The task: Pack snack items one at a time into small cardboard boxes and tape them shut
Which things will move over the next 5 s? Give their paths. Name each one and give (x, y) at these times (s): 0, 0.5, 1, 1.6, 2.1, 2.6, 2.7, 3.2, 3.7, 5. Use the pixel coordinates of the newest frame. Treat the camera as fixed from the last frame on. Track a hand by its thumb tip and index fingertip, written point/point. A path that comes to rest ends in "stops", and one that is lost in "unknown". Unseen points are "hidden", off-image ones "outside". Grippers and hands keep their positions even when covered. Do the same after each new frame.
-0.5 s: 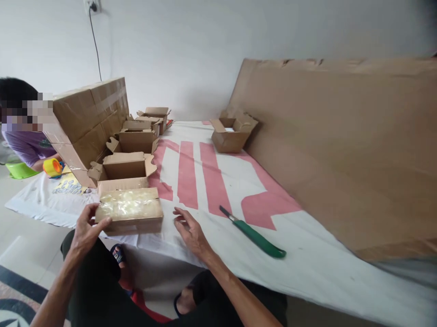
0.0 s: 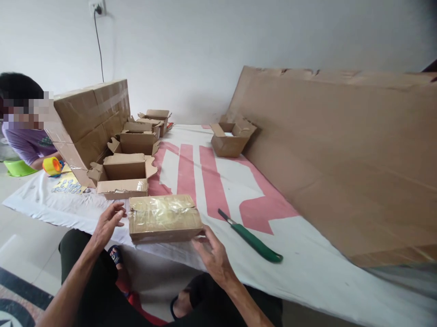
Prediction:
green utility knife: (253, 239) (253, 239) (253, 239) (253, 239) (253, 239) (247, 221) (257, 222) (187, 199) (174, 193) (188, 191)
left hand: (124, 211)/(125, 206) (123, 192)/(114, 192) (129, 214)/(129, 209) (141, 210)/(142, 203) (149, 212)/(149, 198) (149, 211)/(147, 198) (149, 212)/(148, 199) (150, 214)/(152, 201) (150, 214)/(151, 201) (147, 213)/(150, 201)
right hand: (192, 237)/(190, 225) (187, 242)/(189, 236) (188, 242)/(188, 235) (192, 239)/(191, 235) (220, 232)/(216, 223) (247, 224)/(245, 226) (257, 218)/(250, 226) (196, 201)/(191, 204) (180, 194)/(176, 197) (186, 190)/(197, 198)

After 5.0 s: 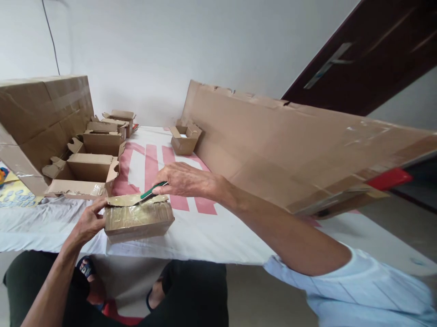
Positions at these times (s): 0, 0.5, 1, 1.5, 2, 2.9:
green utility knife: (152, 192) (176, 188) (195, 208) (204, 215) stops
left hand: (115, 219)/(119, 206) (114, 216)/(117, 207) (115, 216)/(119, 204) (118, 228)/(115, 196) (120, 230)/(117, 193) (118, 226)/(116, 188)
right hand: (151, 191)/(161, 197) (182, 186)/(182, 191) (199, 214)/(194, 207) (173, 213)/(168, 201) (157, 222)/(164, 194) (173, 206)/(175, 195)

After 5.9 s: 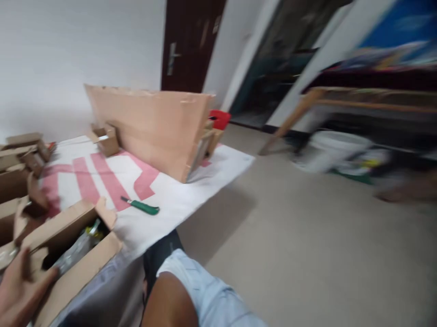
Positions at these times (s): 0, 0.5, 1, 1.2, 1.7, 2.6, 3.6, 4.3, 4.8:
small cardboard box with yellowish tape: (72, 259) (72, 266) (82, 261) (81, 262) (79, 261) (78, 264) (60, 278) stops
green and clear snack bag: (79, 249) (79, 249) (79, 249) (79, 249) (75, 264) (70, 273) (28, 243) outside (15, 221)
left hand: (51, 263)/(40, 246) (8, 292)/(13, 264) (58, 299)/(39, 267) (60, 303)/(40, 266) (62, 303)/(43, 267) (60, 304)/(33, 266) (18, 270)/(26, 248) outside (3, 254)/(14, 237)

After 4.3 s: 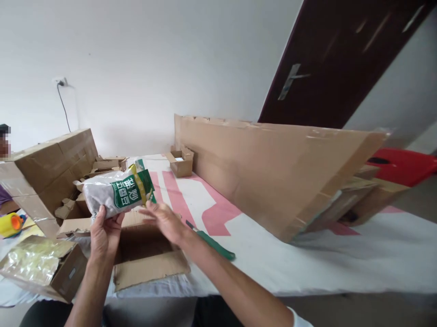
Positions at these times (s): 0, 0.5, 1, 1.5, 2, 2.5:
green and clear snack bag: (119, 193) (131, 195) (120, 182) (126, 197) (126, 198) (123, 186)
left hand: (108, 203)/(107, 201) (123, 212)/(122, 205) (122, 206)/(116, 199) (126, 216)/(123, 205) (126, 216)/(123, 207) (122, 209)/(119, 200)

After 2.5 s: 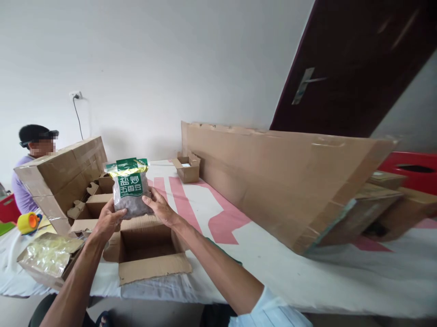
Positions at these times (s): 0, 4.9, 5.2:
open empty cardboard box: (89, 213) hidden (128, 170)
green and clear snack bag: (130, 188) (208, 198) (194, 194)
right hand: (141, 196)/(139, 190) (201, 215)/(206, 217) (189, 207)/(193, 206)

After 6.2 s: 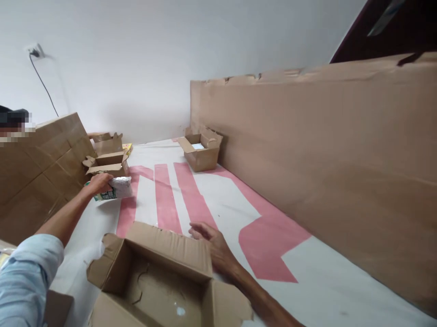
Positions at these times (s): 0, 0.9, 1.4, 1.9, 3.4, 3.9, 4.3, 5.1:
small cardboard box with yellowish tape: (164, 282) (164, 282) (164, 282) (164, 282) (158, 276) (161, 280) (150, 285) (127, 236)
green and clear snack bag: (114, 188) (111, 178) (110, 173) (97, 181) stops
left hand: (109, 190)/(112, 186) (117, 185)/(118, 182) (123, 186)/(120, 182) (116, 199)/(116, 194) (90, 317)/(104, 295) outside/(108, 278) outside/(95, 288) (89, 279)/(97, 273)
right hand: (189, 227)/(187, 225) (187, 238)/(181, 237) (187, 237)/(181, 238) (182, 241)/(177, 239) unknown

